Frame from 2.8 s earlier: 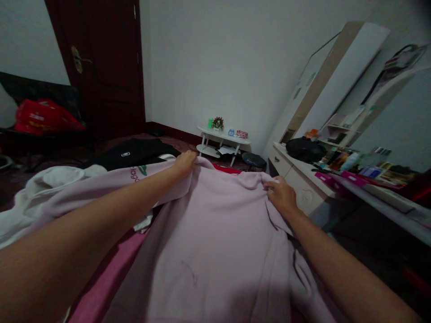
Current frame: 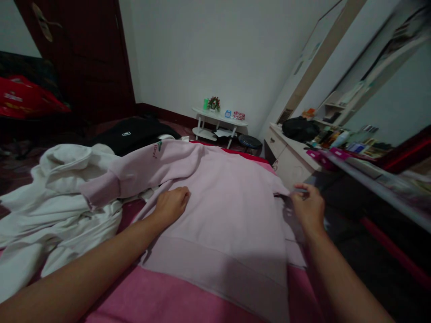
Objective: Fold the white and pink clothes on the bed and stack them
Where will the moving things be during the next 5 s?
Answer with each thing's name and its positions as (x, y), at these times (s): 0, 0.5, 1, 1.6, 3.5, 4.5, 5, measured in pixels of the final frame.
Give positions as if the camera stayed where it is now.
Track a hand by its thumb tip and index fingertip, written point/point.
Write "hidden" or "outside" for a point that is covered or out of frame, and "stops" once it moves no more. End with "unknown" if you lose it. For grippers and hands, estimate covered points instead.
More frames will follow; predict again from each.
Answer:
pale pink sweatshirt: (221, 208) (220, 210) (221, 209) (216, 208) (210, 217) (205, 214) (207, 214)
left hand: (187, 196)/(186, 197) (188, 196)/(186, 198) (188, 195)/(186, 198) (165, 216)/(184, 213) unknown
right hand: (291, 194)/(291, 188) (282, 218)/(294, 208) unknown

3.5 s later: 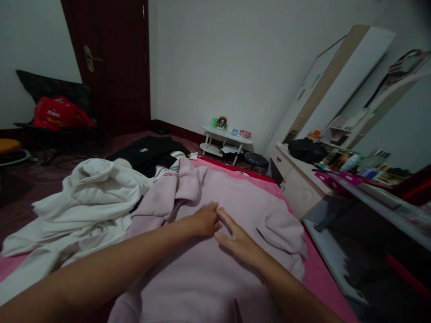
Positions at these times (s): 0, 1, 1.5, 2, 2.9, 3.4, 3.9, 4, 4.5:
pale pink sweatshirt: (217, 238) (210, 234) (212, 234) (219, 238) (216, 246) (238, 243) (238, 236) (237, 233) (237, 232)
right hand: (218, 238)/(218, 209) (231, 207)/(233, 199) (240, 202)/(240, 198) (278, 206)/(266, 200) (239, 197)/(228, 192) (253, 211)/(245, 211) (245, 194)/(248, 186) (244, 194)/(249, 186) (237, 183)/(233, 176)

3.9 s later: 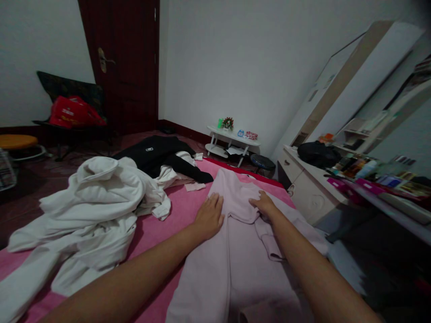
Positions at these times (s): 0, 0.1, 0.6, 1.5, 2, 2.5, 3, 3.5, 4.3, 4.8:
pale pink sweatshirt: (242, 242) (242, 239) (242, 238) (240, 258) (248, 265) (251, 273) (253, 274) (253, 271) (245, 258) (245, 251)
left hand: (222, 215)/(224, 199) (222, 216)/(225, 201) (225, 217)/(230, 205) (212, 211)/(223, 202) (213, 219)/(223, 211) (179, 308)/(209, 314) outside outside (232, 303)/(224, 298) (230, 211)/(233, 204)
right hand: (251, 198)/(255, 190) (250, 197)/(255, 190) (243, 186)/(239, 179) (221, 219)/(222, 205) outside outside outside outside unknown

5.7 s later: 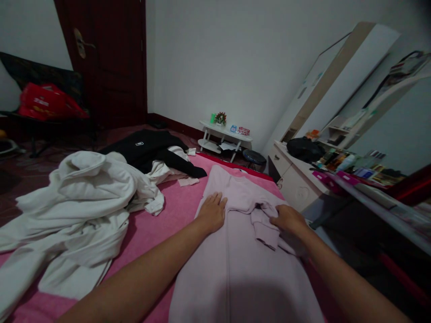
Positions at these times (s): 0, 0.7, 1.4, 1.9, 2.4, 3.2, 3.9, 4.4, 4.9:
pale pink sweatshirt: (242, 240) (230, 240) (240, 240) (242, 232) (243, 231) (244, 234) (239, 243) (241, 245) (243, 246)
left hand: (224, 210)/(227, 199) (211, 188)/(211, 182) (215, 190)/(219, 184) (224, 167)/(220, 165) (218, 177)/(221, 164) (230, 193)/(224, 181) (231, 205)/(228, 194) (233, 210)/(229, 197) (241, 218)/(246, 215)
right hand: (273, 217)/(277, 216) (237, 254)/(230, 231) (259, 221)/(253, 216) (260, 264)/(253, 237) (213, 295)/(205, 278) (198, 301)/(194, 273) (259, 244)/(252, 238) (290, 239)/(293, 232) (322, 197)/(321, 190)

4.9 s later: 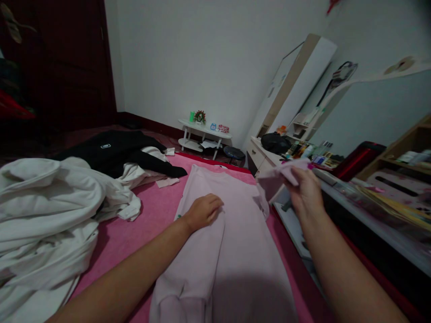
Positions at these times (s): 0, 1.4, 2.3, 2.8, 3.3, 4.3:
pale pink sweatshirt: (222, 235) (211, 236) (209, 231) (207, 231) (209, 245) (204, 233)
left hand: (219, 210)/(224, 207) (201, 158)/(210, 158) (220, 214)/(221, 199) (216, 209)/(217, 202) (209, 205)/(213, 200) (211, 206)/(213, 202)
right hand: (282, 181)/(283, 176) (250, 293)/(245, 253) (234, 196)/(231, 189) (214, 185)/(216, 178) (217, 201)/(218, 194) (215, 192)/(213, 187)

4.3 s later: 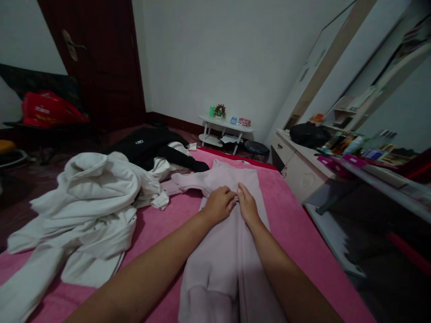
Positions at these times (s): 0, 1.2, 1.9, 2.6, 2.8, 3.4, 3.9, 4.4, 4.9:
pale pink sweatshirt: (229, 229) (227, 225) (230, 231) (230, 221) (229, 220) (230, 219) (232, 222) (233, 232) (232, 242)
left hand: (236, 202)/(237, 198) (183, 181)/(181, 176) (252, 217)/(253, 200) (260, 246)/(255, 228) (259, 238)/(255, 234) (264, 243)/(263, 222) (266, 249)/(266, 224) (236, 207)/(238, 194) (232, 215)/(236, 199)
right hand: (240, 188)/(237, 182) (238, 193)/(234, 189) (252, 194)/(252, 187) (248, 174)/(246, 172) (252, 167)/(246, 171) (252, 176)/(254, 173) (248, 186)/(246, 177) (258, 233)/(247, 219) outside/(249, 272)

